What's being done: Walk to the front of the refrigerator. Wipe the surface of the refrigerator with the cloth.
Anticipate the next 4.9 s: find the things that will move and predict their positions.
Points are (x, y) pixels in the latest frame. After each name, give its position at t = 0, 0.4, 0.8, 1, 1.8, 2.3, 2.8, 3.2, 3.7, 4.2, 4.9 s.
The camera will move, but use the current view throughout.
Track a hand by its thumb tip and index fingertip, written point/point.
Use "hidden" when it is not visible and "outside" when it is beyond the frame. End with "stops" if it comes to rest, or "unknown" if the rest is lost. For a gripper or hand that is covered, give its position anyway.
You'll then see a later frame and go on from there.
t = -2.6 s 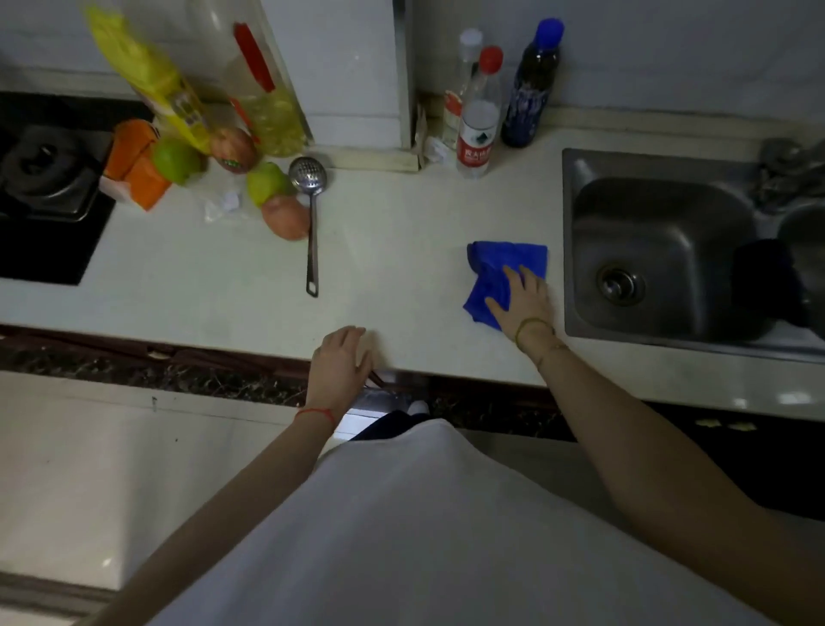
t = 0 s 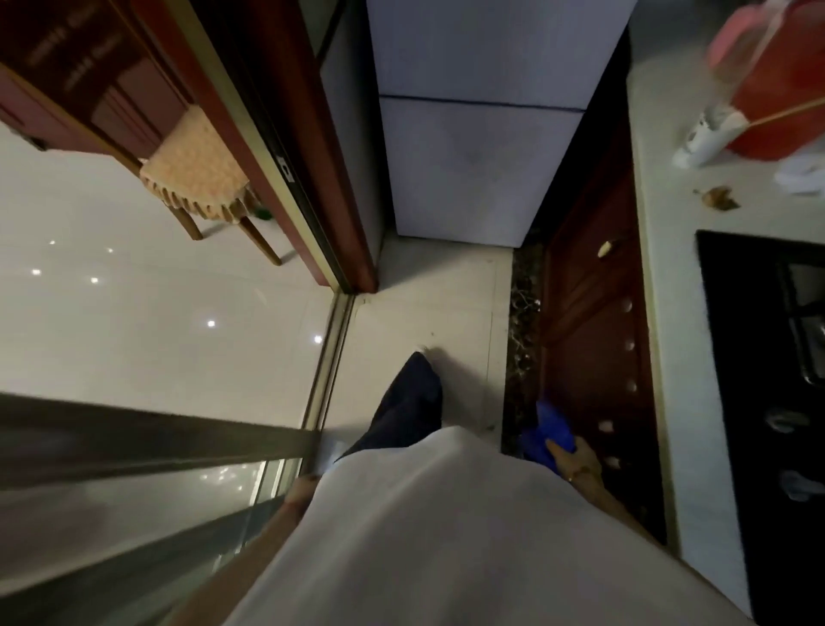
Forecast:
blue cloth: (547, 436) (550, 207) outside outside outside outside outside outside outside outside outside
right hand: (548, 441)/(563, 440) (547, 204)/(560, 211) outside outside outside outside outside outside outside outside outside

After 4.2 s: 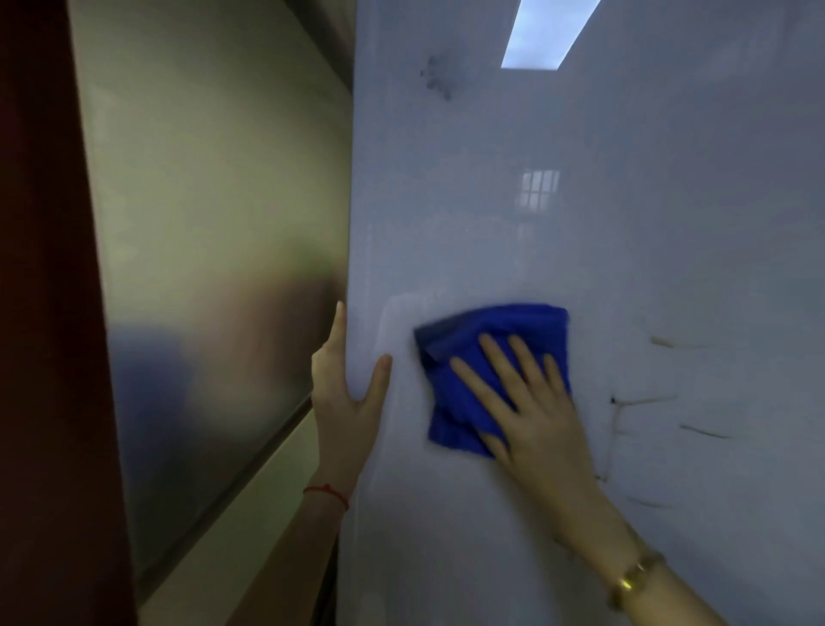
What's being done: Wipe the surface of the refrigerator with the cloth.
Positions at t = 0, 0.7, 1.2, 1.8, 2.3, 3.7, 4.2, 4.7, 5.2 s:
blue cloth: (494, 374) (642, 307) (677, 278) (582, 403) (567, 454) (600, 371) (580, 457) (564, 393) (576, 385)
left hand: (385, 355)/(330, 310) (423, 374)/(367, 331) (432, 374)/(388, 334) (432, 376)/(386, 335) (431, 380)/(387, 341) (433, 403)/(389, 359) stops
right hand: (480, 409)/(466, 351) (605, 327)/(627, 268) (638, 304)/(663, 248) (567, 445)/(573, 380) (558, 508)/(556, 437) (563, 409)/(575, 350) (555, 501)/(557, 437) (526, 425)/(538, 370) (547, 421)/(552, 364)

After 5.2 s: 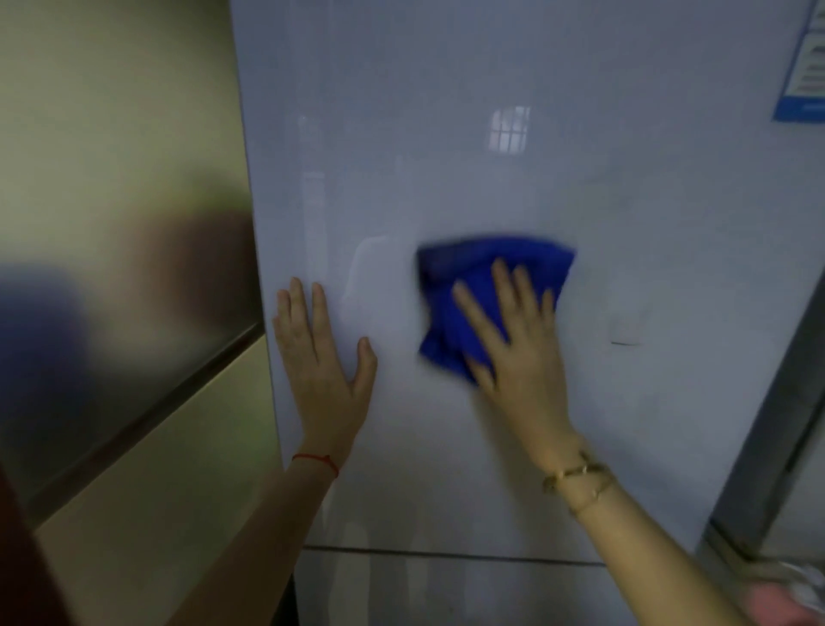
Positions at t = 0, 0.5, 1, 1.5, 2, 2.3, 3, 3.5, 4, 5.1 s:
blue cloth: (491, 302) (584, 320) (580, 320) (584, 286) (506, 382) (465, 570) (408, 593) (411, 591) (431, 587) (408, 603)
left hand: (357, 331)/(308, 287) (391, 323)/(355, 280) (391, 324)/(354, 281) (389, 326)/(352, 282) (343, 455)/(311, 421) (336, 562)/(314, 537) (323, 606)/(304, 587) stops
right hand: (467, 339)/(466, 283) (551, 354)/(566, 300) (551, 354)/(565, 303) (544, 319)/(564, 264) (472, 408)/(480, 365) (462, 584)/(450, 558) (390, 604)/(393, 581) (390, 599)/(401, 577) (410, 595)/(422, 571) (392, 614)/(394, 595)

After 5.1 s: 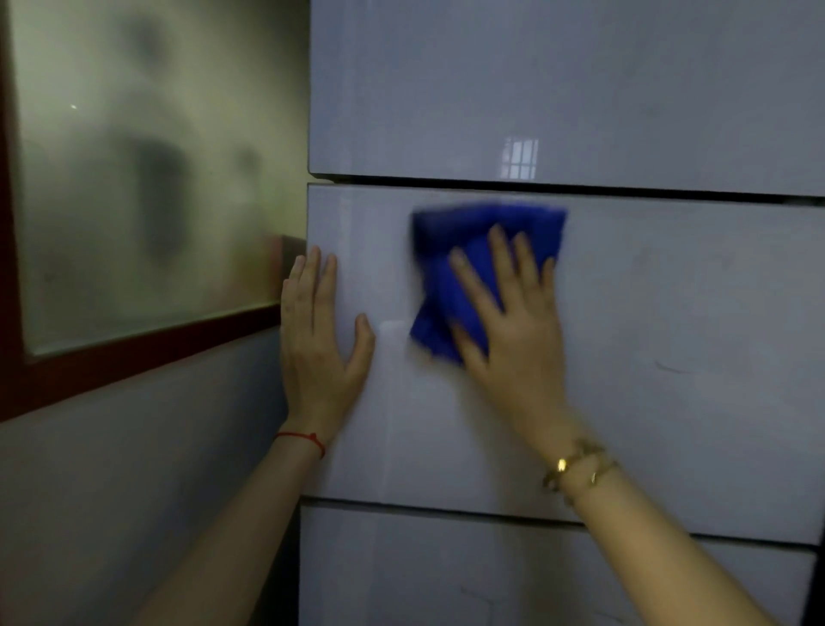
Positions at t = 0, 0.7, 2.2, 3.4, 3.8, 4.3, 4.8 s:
blue cloth: (483, 278) (491, 397) (536, 368) (598, 304) (499, 427) (500, 410) (532, 389)
left hand: (355, 310)/(323, 259) (355, 310)/(321, 260) (367, 314)/(323, 265) (367, 313)/(322, 265) (364, 330)/(326, 276) (359, 336)/(323, 284) (361, 337)/(324, 284)
right hand: (456, 317)/(464, 257) (489, 431)/(477, 373) (525, 402)/(528, 343) (571, 323)/(588, 267) (500, 469)/(484, 404) (497, 451)/(487, 389) (518, 423)/(523, 365)

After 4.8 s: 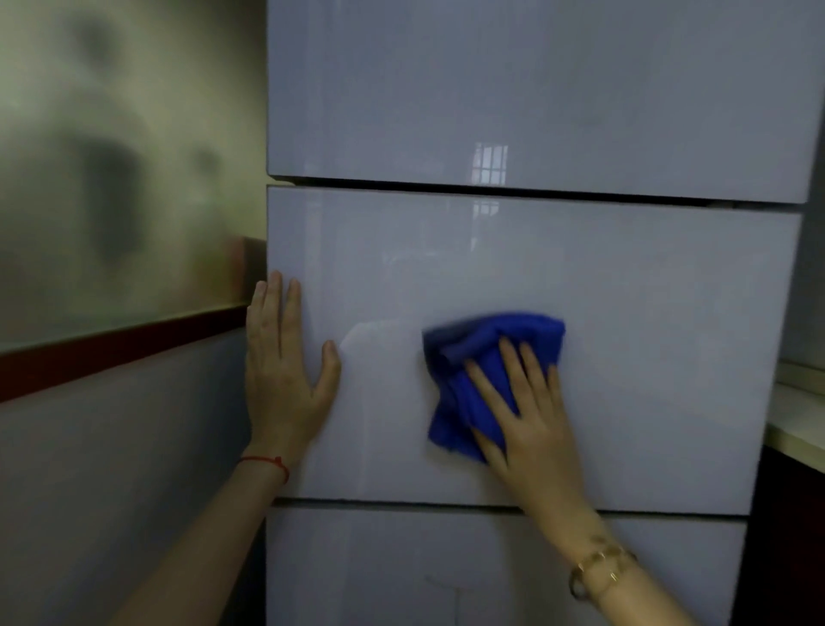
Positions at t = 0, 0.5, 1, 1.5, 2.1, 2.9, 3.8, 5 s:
blue cloth: (490, 381) (485, 304) (465, 265) (470, 521) (434, 578) (503, 606) outside outside
left hand: (323, 335)/(285, 284) (323, 336)/(285, 284) (321, 337)/(285, 287) (340, 543)/(312, 490) (323, 592)/(302, 556) (317, 594)/(287, 551) (320, 598)/(281, 557) (319, 602)/(283, 558)
right hand: (478, 415)/(480, 359) (458, 334)/(469, 280) (440, 292)/(449, 238) (467, 551)/(455, 495) (406, 610)/(409, 560) outside/(485, 586) outside outside

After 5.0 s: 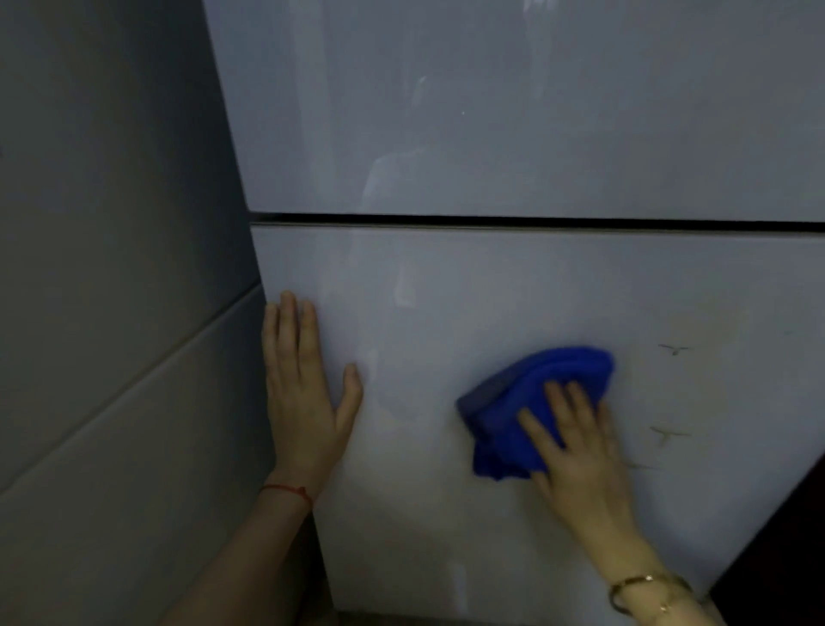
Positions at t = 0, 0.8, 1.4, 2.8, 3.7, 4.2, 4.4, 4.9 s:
blue cloth: (534, 409) (655, 314) (590, 380) (627, 268) (525, 422) (604, 400) (710, 372) (678, 407)
left hand: (345, 352)/(294, 301) (363, 349)/(292, 305) (364, 345)/(291, 306) (360, 351)/(293, 302) (363, 353)/(303, 304) (406, 345)/(349, 293) stops
right hand: (529, 449)/(518, 389) (594, 345)/(636, 290) (556, 417)/(562, 363) (566, 305)/(608, 242) (527, 450)/(504, 398) (576, 431)/(590, 384) (664, 385)/(705, 350) (648, 435)/(666, 394)

